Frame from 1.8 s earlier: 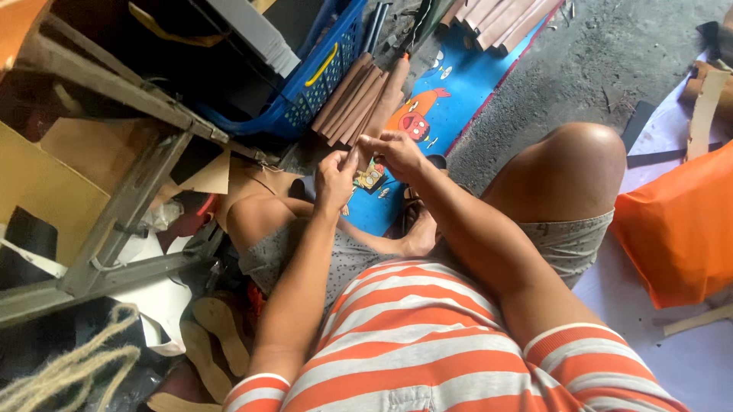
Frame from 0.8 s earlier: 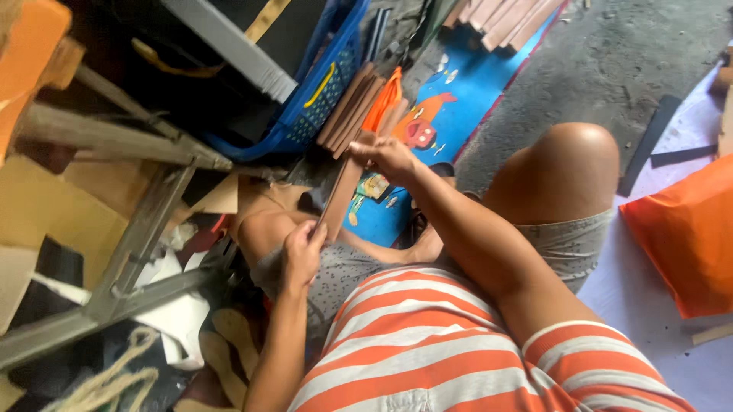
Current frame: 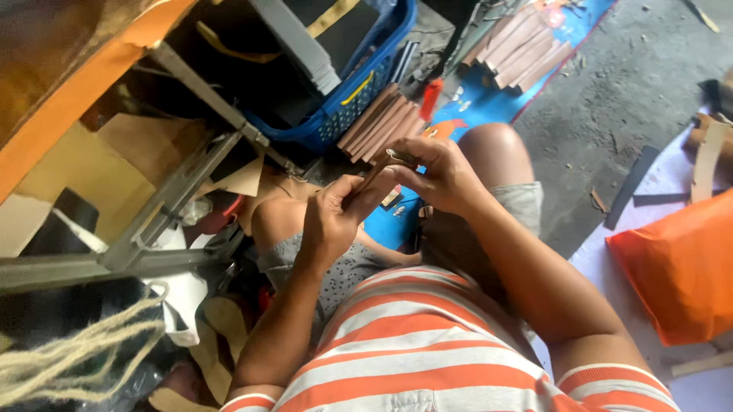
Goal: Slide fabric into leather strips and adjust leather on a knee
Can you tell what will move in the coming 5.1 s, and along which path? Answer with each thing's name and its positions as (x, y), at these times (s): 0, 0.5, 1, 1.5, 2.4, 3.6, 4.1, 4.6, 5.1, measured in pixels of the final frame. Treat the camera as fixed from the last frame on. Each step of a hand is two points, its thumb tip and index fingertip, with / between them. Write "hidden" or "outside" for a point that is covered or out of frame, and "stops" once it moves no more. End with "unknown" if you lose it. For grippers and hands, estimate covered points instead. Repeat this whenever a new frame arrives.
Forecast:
tan leather strip: (373, 185) (408, 176) (445, 149) (441, 149) (439, 156) (441, 149) (436, 152) (430, 155) (438, 156)
left hand: (380, 195)/(375, 194) (406, 174)/(405, 172) (456, 153)/(459, 146) (449, 158)/(435, 145) (406, 165)/(389, 168) (396, 168)/(393, 166) (394, 167)/(390, 168) (381, 155)/(378, 157) (375, 165)/(369, 172)
right hand: (383, 170)/(386, 164) (420, 166)/(417, 158) (477, 169)/(494, 130) (454, 163)/(454, 126) (478, 145)/(503, 149) (482, 151)/(494, 156) (479, 149)/(496, 161) (499, 143)/(500, 151) (507, 148)/(506, 154)

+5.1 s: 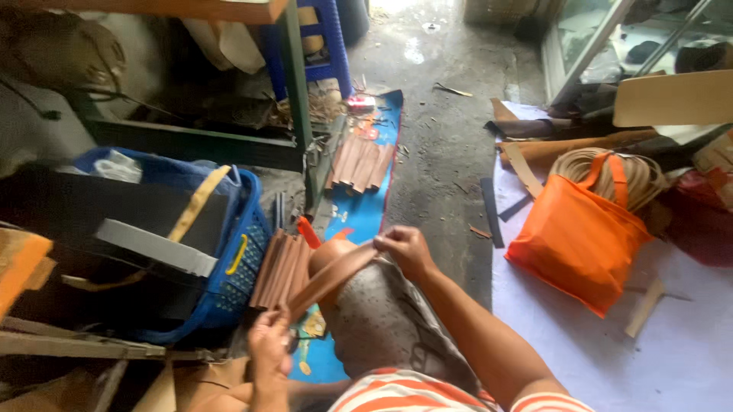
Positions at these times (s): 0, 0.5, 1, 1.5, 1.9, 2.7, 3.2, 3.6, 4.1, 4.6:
left hand: (285, 311)/(283, 320) (285, 313)/(284, 321) (306, 289)/(299, 301) (316, 295)/(318, 304) (270, 305)/(269, 313) (289, 296)/(290, 303) (267, 297)/(267, 304) (273, 299)/(276, 308) stops

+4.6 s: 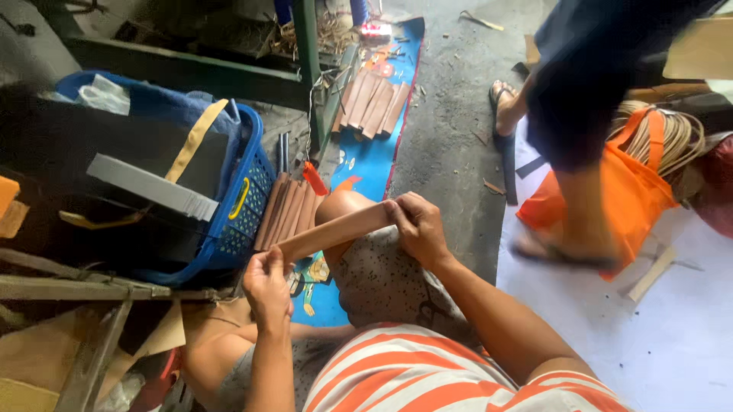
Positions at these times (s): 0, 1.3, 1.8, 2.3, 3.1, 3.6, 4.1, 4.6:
tan leather strip: (333, 231) (244, 211) (285, 200) (279, 182) (224, 210) (228, 217) (328, 81) (366, 86)
left hand: (276, 247)/(280, 253) (244, 204)/(239, 204) (263, 169)/(257, 172) (281, 163)/(274, 162) (161, 194)/(161, 194) (153, 222)/(163, 189) (294, 245)/(305, 243) (313, 278)/(315, 285)
right hand: (390, 199)/(391, 213) (291, 201)/(303, 205) (288, 199)/(293, 203) (288, 193)/(299, 198) (277, 214)/(286, 218) (285, 215)/(278, 223) (335, 112)/(329, 105) (336, 101)/(356, 98)

